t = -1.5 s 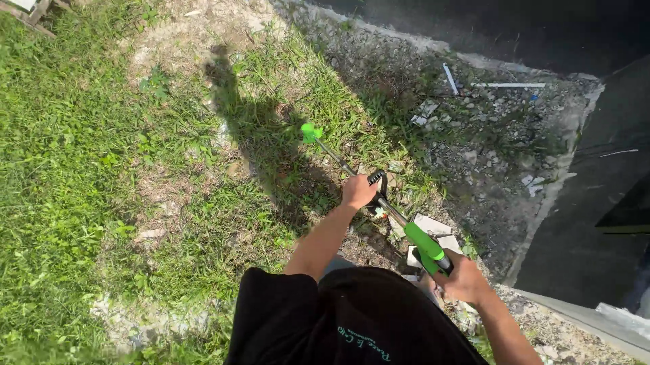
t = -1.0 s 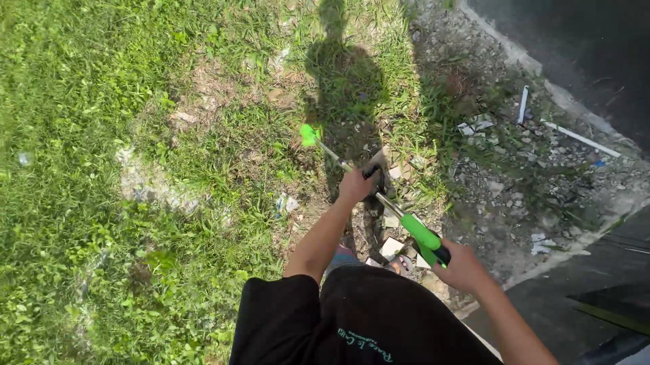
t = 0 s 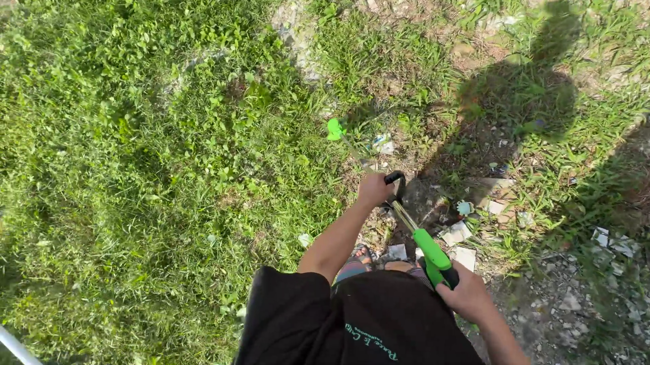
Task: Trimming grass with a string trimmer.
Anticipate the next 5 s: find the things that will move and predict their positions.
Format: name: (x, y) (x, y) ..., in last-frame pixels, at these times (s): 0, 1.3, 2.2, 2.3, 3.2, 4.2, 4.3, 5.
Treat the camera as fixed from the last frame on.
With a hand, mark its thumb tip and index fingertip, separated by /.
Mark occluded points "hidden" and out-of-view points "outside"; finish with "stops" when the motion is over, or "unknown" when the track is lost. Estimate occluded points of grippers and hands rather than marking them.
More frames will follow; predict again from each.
green and black string trimmer: (393, 202) (357, 132) (285, 78) (278, 72) (365, 34) outside outside outside
left hand: (392, 185)/(386, 185) (354, 126)/(347, 130) (282, 77)/(278, 82) (276, 76)/(271, 82) (365, 32)/(359, 34) outside outside/(424, 1) outside
right hand: (438, 288)/(444, 270) (413, 170)/(413, 162) (332, 87)/(334, 83) (320, 84)/(323, 82) (374, 70)/(382, 69) (423, 14)/(429, 21) (422, 13)/(431, 20) outside

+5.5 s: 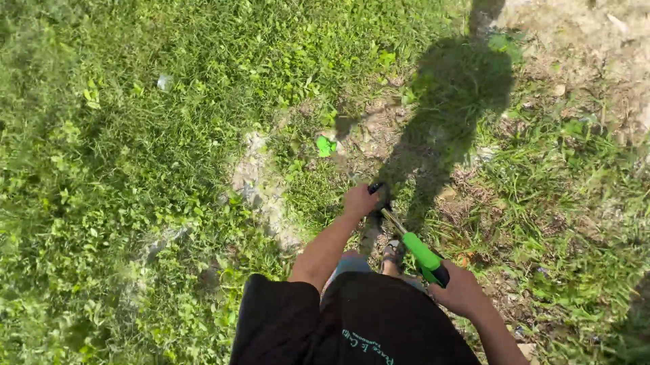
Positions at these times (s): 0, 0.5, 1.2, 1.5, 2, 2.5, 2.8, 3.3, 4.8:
green and black string trimmer: (384, 211) (281, 195) (181, 174) (160, 135) (90, 109) (25, 103) outside outside (22, 54)
left hand: (378, 192)/(369, 189) (271, 187)/(267, 195) (176, 172)/(176, 178) (155, 135)/(157, 140) (88, 113)/(93, 123) (27, 111)/(33, 117) outside/(4, 96) outside (31, 73)/(35, 81)
right hand: (431, 283)/(437, 265) (342, 209)/(341, 195) (231, 160)/(232, 150) (207, 114)/(210, 106) (128, 71)/(127, 69) (40, 68)/(48, 66) (17, 53)/(20, 49) outside outside/(25, 3)

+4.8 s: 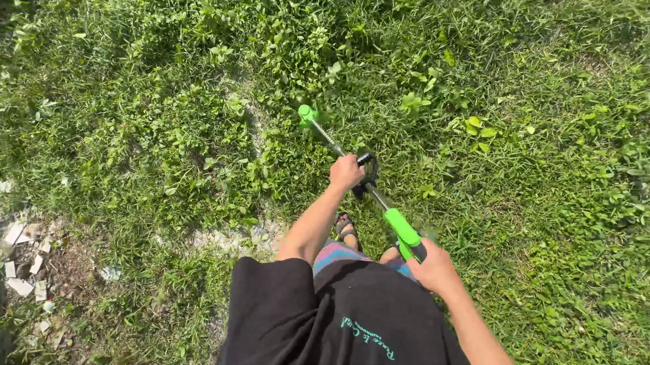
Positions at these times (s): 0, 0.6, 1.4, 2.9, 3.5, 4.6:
green and black string trimmer: (368, 186) (516, 221) (392, 211) (330, 239) (397, 241) (372, 242)
left hand: (363, 168)/(356, 165) (511, 200)/(506, 196) (380, 192)/(375, 192) (328, 218)/(323, 215) (398, 222)/(395, 219) (369, 218)/(363, 216)
right hand: (410, 258)/(413, 243) (513, 324)/(527, 314) (456, 281)/(453, 265) (365, 323)/(368, 305) (407, 342)/(418, 326) (402, 331)/(407, 310)

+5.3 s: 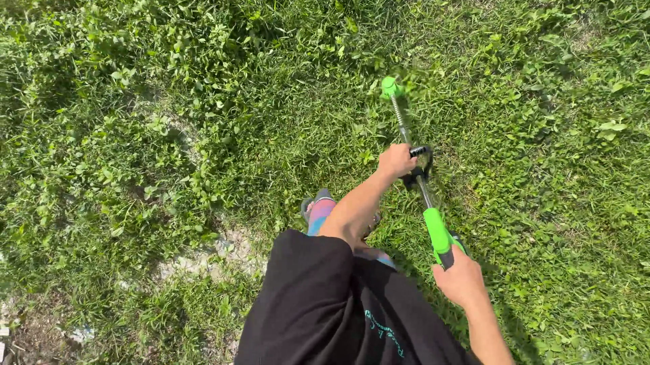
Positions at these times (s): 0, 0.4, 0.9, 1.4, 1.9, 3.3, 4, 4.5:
green and black string trimmer: (419, 177) (315, 140) (349, 69) (403, 26) (339, 44) outside outside outside
left hand: (416, 160)/(409, 155) (301, 129)/(296, 128) (344, 60)/(337, 62) (395, 22)/(389, 24) (323, 47)/(317, 52) outside/(304, 2) outside outside
right hand: (438, 266)/(447, 251) (372, 190)/(372, 174) (395, 124)/(397, 109) (453, 84)/(455, 70) (415, 51)/(408, 46) outside outside outside

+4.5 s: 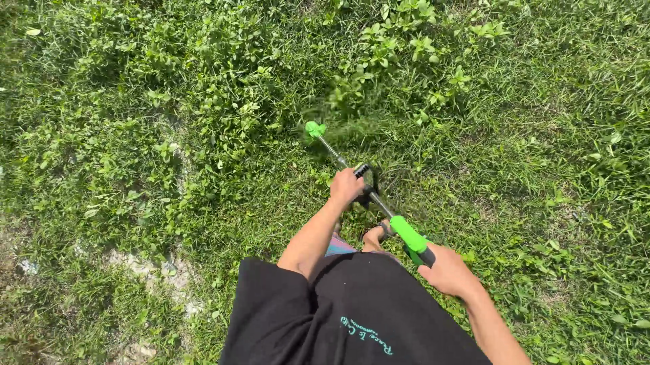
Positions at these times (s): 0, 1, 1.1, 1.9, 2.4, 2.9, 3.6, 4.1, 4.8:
green and black string trimmer: (371, 194) (488, 174) (482, 168) (341, 121) (448, 89) (407, 87) (523, 64) (457, 72) (531, 9)
left hand: (361, 177)/(354, 171) (478, 158)/(472, 157) (474, 154)/(469, 153) (333, 115)/(327, 117) (444, 78)/(437, 79) (395, 84)/(390, 88) (504, 62)/(496, 64) (439, 66)/(432, 67) (518, 9)/(508, 12)
right hand: (421, 268)/(418, 248) (481, 270)/(495, 261) (480, 262)/(490, 255) (397, 166)/(396, 159) (452, 165)/(461, 156) (470, 141)/(466, 129) (557, 144)/(562, 137) (537, 116)/(531, 109) (570, 68)/(573, 66)

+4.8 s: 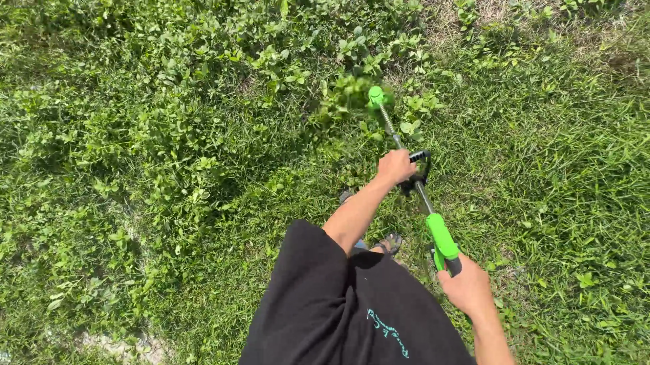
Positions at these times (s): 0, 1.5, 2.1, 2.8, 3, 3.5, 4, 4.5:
green and black string trimmer: (417, 182) (579, 273) (427, 252) (506, 266) (504, 278) (400, 302) (498, 315) (542, 339)
left hand: (413, 166)/(406, 164) (563, 249)/(554, 241) (404, 229)/(398, 226) (491, 242)/(483, 238) (494, 253)/(486, 248) (381, 279)/(374, 278) (480, 288)/(470, 283) (516, 308)/(508, 301)
right hand: (441, 272)/(447, 262) outside (504, 323)/(498, 308) outside/(544, 363) outside outside/(474, 364) outside outside

